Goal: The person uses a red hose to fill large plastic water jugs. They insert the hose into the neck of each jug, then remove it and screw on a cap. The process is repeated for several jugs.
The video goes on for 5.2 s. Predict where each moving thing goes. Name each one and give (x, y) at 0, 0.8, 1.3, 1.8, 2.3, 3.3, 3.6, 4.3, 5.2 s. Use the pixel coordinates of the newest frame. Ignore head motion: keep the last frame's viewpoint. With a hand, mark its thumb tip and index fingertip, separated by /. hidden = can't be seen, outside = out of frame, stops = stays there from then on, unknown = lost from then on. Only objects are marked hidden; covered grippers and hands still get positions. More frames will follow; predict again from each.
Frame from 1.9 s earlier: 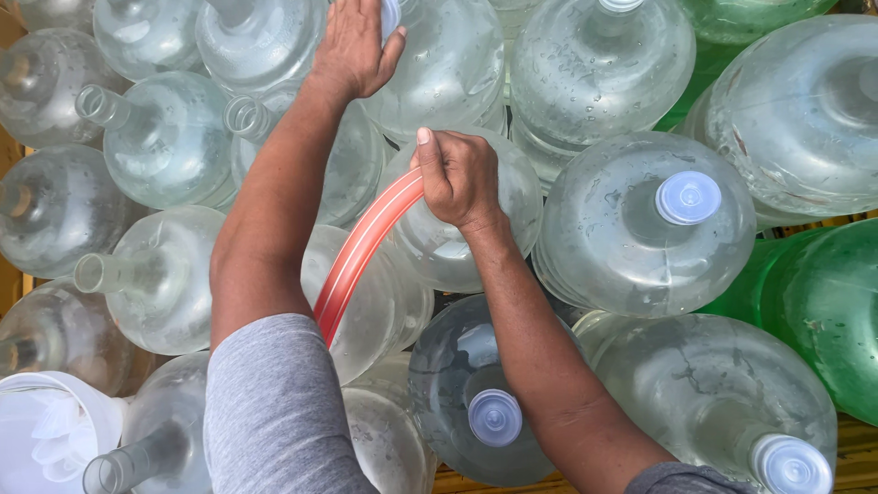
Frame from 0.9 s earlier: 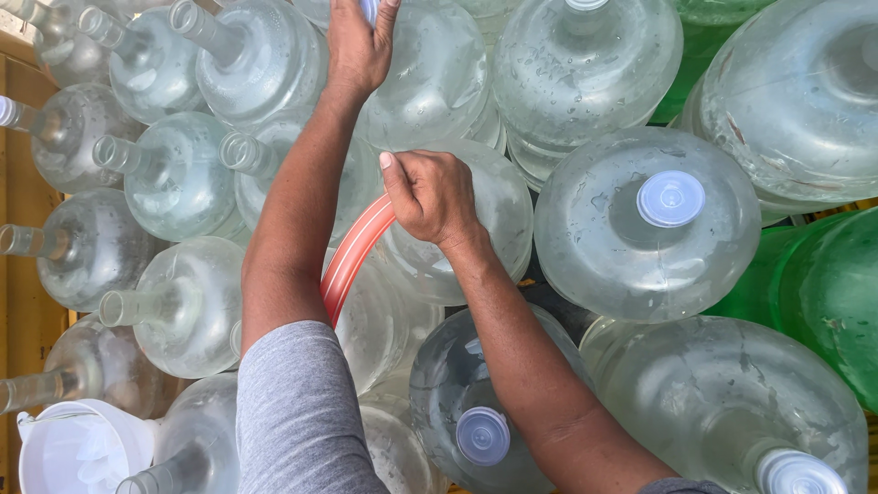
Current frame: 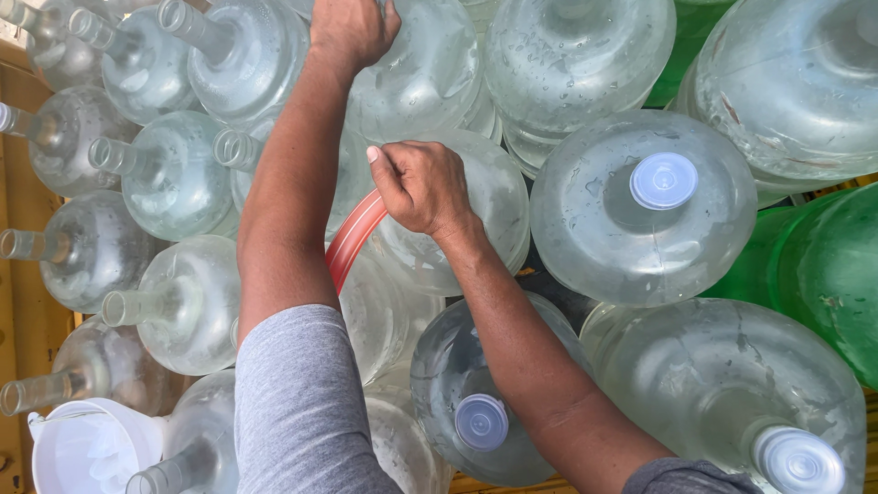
red hose with white stripes: (353, 236) (320, 369) (282, 351) (276, 357) (289, 360) (300, 366) (296, 367) stops
right hand: (374, 148)/(394, 181) (396, 137)/(402, 163) (404, 104)/(402, 162) (430, 89)/(401, 131) (428, 89)/(421, 139) (394, 91)/(405, 146) (394, 102)/(398, 146) (393, 99)/(395, 144) (384, 101)/(389, 151)

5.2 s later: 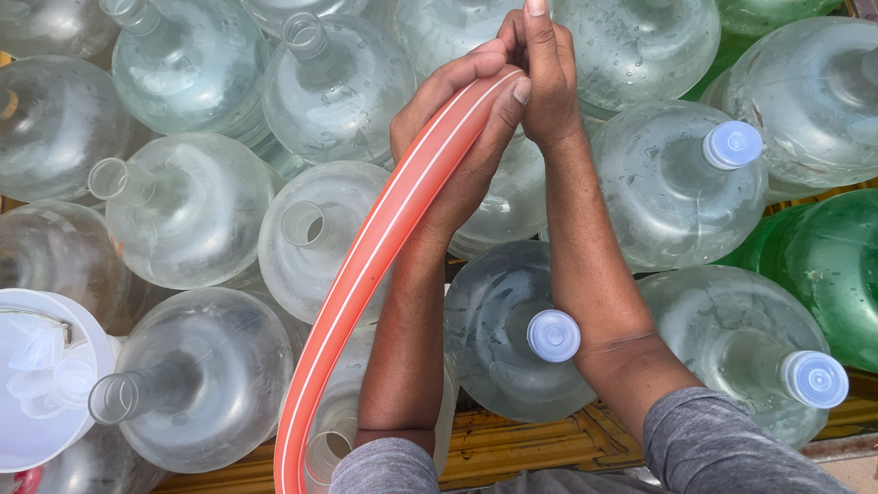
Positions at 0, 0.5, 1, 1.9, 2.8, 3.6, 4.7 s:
right hand: (546, 4)/(504, 67) (547, 3)/(503, 67) (548, 6)/(505, 68) (546, 5)/(502, 69) (534, 11)/(500, 68) (524, 15)/(497, 69) (522, 16)/(495, 69)

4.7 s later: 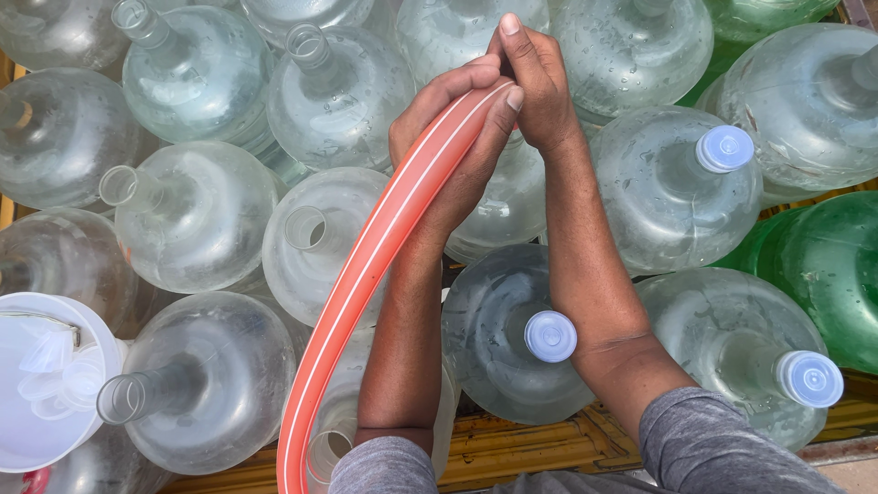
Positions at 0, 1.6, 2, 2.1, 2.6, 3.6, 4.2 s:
red hose with white stripes: (362, 268) hidden (440, 109) (374, 179) (387, 279) (387, 261) (386, 263)

